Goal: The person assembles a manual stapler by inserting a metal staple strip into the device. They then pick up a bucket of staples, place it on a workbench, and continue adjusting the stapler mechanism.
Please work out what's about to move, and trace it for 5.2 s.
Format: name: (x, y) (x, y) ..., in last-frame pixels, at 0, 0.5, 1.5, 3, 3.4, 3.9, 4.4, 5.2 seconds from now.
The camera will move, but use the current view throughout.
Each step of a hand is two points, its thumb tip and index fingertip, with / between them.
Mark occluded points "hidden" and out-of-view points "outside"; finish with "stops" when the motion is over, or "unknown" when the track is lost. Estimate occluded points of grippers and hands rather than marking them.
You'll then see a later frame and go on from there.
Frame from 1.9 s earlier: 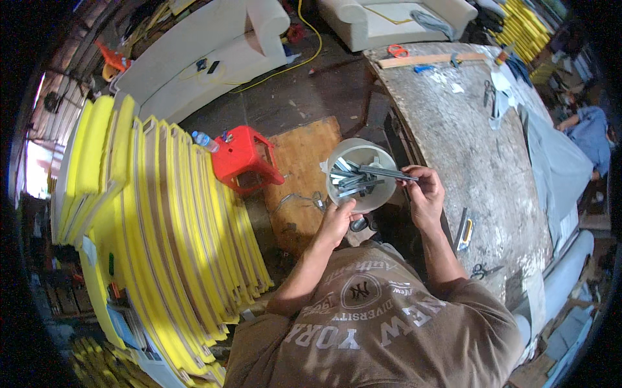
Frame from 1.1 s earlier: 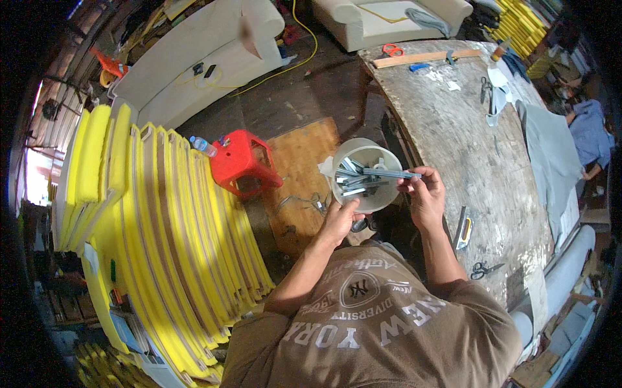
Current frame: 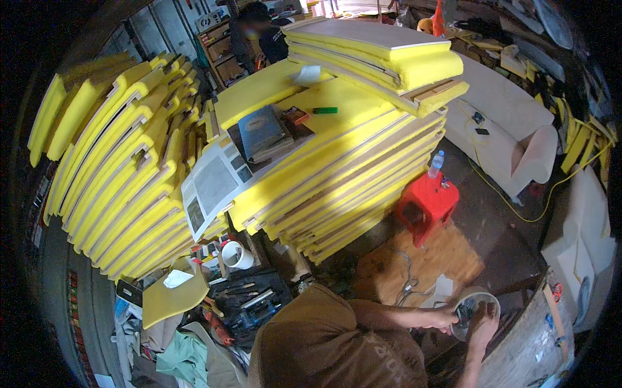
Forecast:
translucent plastic bucket of staples: (474, 312) (474, 310) (474, 309) (469, 290) (470, 306) (475, 330) (476, 342) (475, 349)
left hand: (459, 319)/(462, 316) (458, 319)/(458, 324) (460, 317)/(463, 313) (452, 298)/(455, 295) (453, 309)/(457, 306) (457, 328)/(464, 326) (458, 338)/(472, 324) (462, 343)/(468, 345)
right hand: (482, 312)/(487, 303) (478, 309)/(482, 300) (480, 308)/(483, 301) (484, 332)/(488, 329) (466, 346)/(470, 345) (478, 329)/(484, 323) (477, 342)/(484, 338) (483, 362)/(495, 357)

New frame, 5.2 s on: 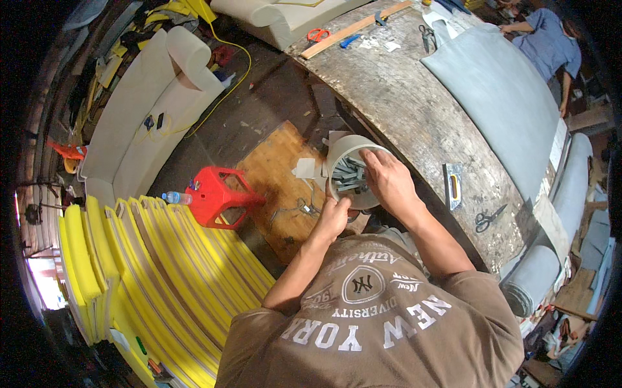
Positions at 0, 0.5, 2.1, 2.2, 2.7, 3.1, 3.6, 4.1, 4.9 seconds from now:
translucent plastic bucket of staples: (358, 172) (359, 171) (348, 168) (353, 173) (362, 183) (376, 194) (404, 243) (408, 250) (418, 261)
metal staple gun with yellow grip: (453, 185) (453, 185) (453, 185) (453, 179) (445, 193) (430, 272) (393, 333) (382, 325) hidden
left hand: (347, 195)/(352, 182) (347, 196)/(352, 188) (337, 194)/(337, 178) (341, 199)/(341, 184) (350, 207)/(351, 194) (358, 214)/(363, 205) (381, 248)/(388, 238) (389, 257)/(396, 234) (388, 259)/(400, 224)
right hand: (372, 173)/(367, 157) (426, 182)/(428, 176) (433, 173)/(443, 166) (446, 185)/(462, 182) (437, 205)/(450, 206) (418, 279)/(429, 285) (389, 332)/(386, 342) (380, 320)/(375, 334) (426, 285)/(448, 268)

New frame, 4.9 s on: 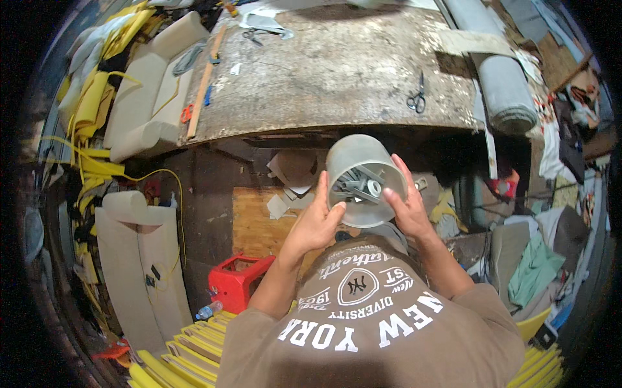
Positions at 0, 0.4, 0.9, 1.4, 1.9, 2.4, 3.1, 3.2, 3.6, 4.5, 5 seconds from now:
translucent plastic bucket of staples: (364, 181) (289, 155) (269, 170) (278, 177) (269, 182) (275, 180) (274, 186) (273, 188) (276, 186) (291, 192) (288, 191)
short metal staple strip: hidden hidden hidden hidden hidden (276, 190) (280, 186) (288, 174) (287, 191) (304, 170) (295, 196)
left hand: (338, 204)/(323, 172) (268, 204)/(245, 161) (264, 205)/(234, 181) (282, 207)/(242, 185) (266, 208)/(239, 187) (269, 210)/(245, 185) (265, 209)/(244, 191) (263, 212)/(244, 193) (262, 217)/(244, 190) (276, 213)/(258, 193) (272, 218)/(257, 191)
right hand: (393, 191)/(399, 160) (328, 158)/(319, 131) (309, 168)/(306, 142) (286, 180)/(286, 175) (294, 186)/(292, 180) (297, 191)/(291, 183) (296, 193)/(297, 186) (303, 185)/(303, 177) (313, 186)/(304, 179) (319, 180)/(318, 172) (322, 195)/(312, 188)

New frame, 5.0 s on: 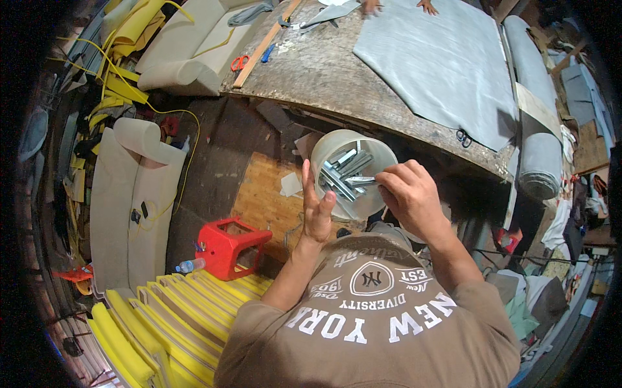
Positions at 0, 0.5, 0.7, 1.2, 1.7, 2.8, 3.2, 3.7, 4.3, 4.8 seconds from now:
translucent plastic bucket of staples: (354, 174) (343, 176) (345, 177) (392, 207) (474, 278) (469, 299) (469, 299) (469, 299) hidden hidden
metal staple gun with yellow grip: hidden hidden hidden (440, 288) (440, 288) (433, 286) (429, 282) (426, 227) (362, 184) (354, 183)
left hand: (330, 194)/(311, 162) (313, 196)/(307, 168) (313, 196)/(309, 170) (359, 198)/(355, 188) (349, 212)/(343, 202) (333, 224)/(328, 215) (324, 226)/(318, 217) (378, 218)/(376, 211) (359, 184)/(360, 189) (351, 182)/(354, 188)
right hand: (388, 189)/(385, 179) (386, 187)/(385, 172) (390, 189)/(398, 174) (402, 227)/(398, 231) (463, 291)/(461, 289) (428, 288)/(427, 298) (426, 280)/(422, 286) (420, 236)/(422, 235) (385, 194)/(386, 202) (380, 186)/(382, 193)

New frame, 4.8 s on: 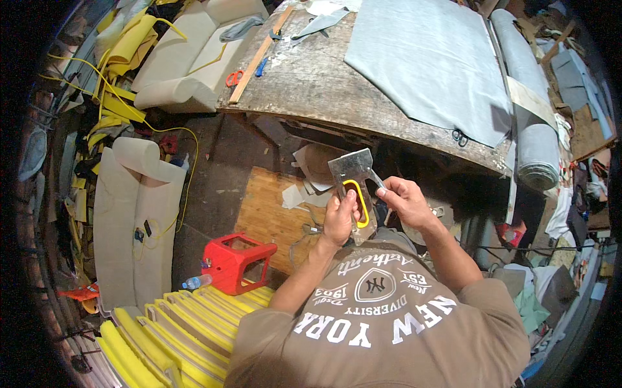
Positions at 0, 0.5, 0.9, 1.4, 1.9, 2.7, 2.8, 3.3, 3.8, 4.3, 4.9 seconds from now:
metal staple gun with yellow grip: (355, 191) (356, 196) (354, 200) (356, 205) (338, 203) (331, 197) (331, 199) (356, 198) (313, 200) (320, 209) (289, 238)
left hand: (352, 190)/(355, 197) (347, 194)/(354, 205) (335, 196)/(347, 211) (345, 202)/(349, 212) (322, 194)/(332, 208) (313, 191)/(325, 199) (314, 193)/(328, 197) (336, 194)/(349, 195) (291, 209)/(308, 205) (303, 216)/(318, 211) (287, 268)/(287, 253)
right hand: (380, 192)/(383, 199) (375, 191)/(370, 197) (376, 191)/(361, 201) (373, 200)/(360, 200) (381, 200)/(363, 208) (399, 178)/(388, 181) (415, 165)/(395, 167) (376, 162)/(352, 171) (307, 160)/(298, 180) (304, 200)/(309, 211) (272, 235)/(265, 244)

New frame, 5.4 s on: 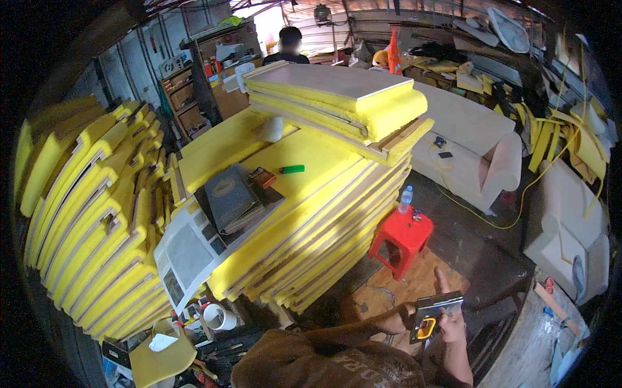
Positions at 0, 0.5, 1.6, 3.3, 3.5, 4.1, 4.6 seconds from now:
metal staple gun with yellow grip: (431, 316) (422, 305) (441, 275) (443, 265) (445, 266) (445, 268) (455, 255)
left hand: (425, 325)/(432, 317) (410, 307)/(418, 300) (378, 285)/(373, 282) (435, 268)/(437, 268) (440, 265)/(442, 264) (435, 260)/(444, 265) (452, 251)/(453, 243)
right hand: (448, 318)/(444, 283) (441, 306)/(424, 292) (453, 266)/(439, 269) (461, 276)/(457, 263) (461, 277)/(457, 263) (462, 277)/(457, 265) (472, 275)/(470, 268)

